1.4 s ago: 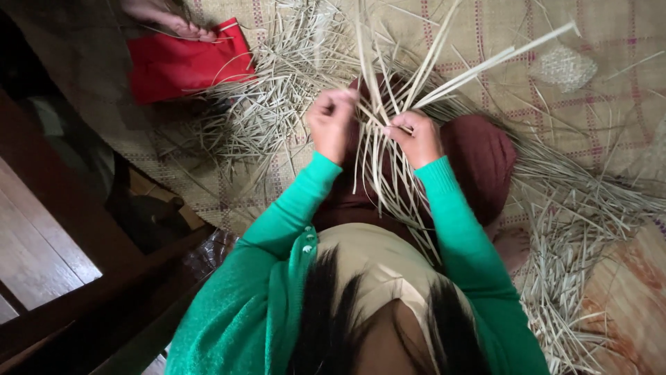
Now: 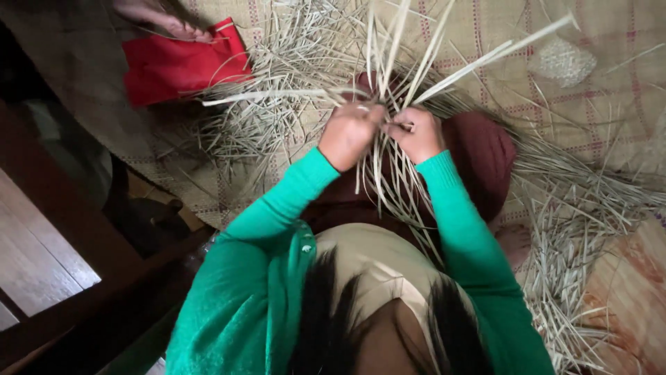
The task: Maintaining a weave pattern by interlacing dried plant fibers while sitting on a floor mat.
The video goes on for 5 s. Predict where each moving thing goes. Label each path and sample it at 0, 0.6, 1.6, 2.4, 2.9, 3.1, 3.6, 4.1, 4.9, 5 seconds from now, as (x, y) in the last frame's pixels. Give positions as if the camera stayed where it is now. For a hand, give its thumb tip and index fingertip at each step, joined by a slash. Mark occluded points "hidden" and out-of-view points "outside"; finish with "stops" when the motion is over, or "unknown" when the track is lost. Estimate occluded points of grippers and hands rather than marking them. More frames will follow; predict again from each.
left hand: (379, 117)/(384, 114) (370, 123)/(373, 119) (378, 124)/(378, 125) (374, 129)/(376, 131) (375, 134)/(376, 133) (371, 131)/(374, 128) (379, 131)/(379, 135) (382, 133)/(384, 132) (380, 128)/(376, 130) (380, 129)/(376, 132)
right hand: (388, 127)/(393, 124) (394, 127)/(398, 120) (382, 128)/(386, 124) (387, 124)/(392, 118) (383, 129)/(383, 128) (381, 141)/(373, 140) (389, 126)/(383, 125) (395, 122)/(395, 114) (382, 141)/(379, 140) (383, 140)/(379, 139)

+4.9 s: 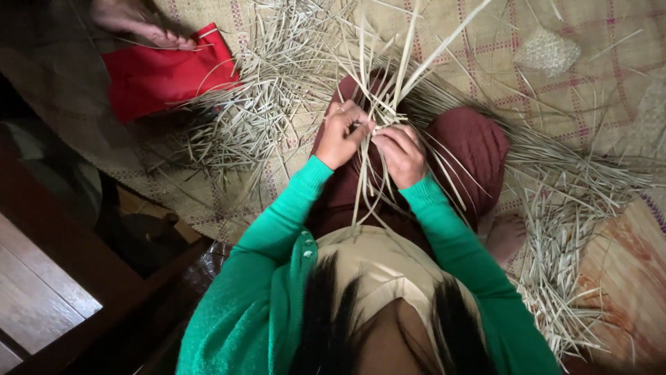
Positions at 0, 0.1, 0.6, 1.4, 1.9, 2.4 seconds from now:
right hand: (375, 139)/(372, 138) (376, 138)/(372, 137) (384, 114)/(380, 112) (379, 142)/(378, 138) (377, 147)/(387, 141) (372, 146)/(375, 140)

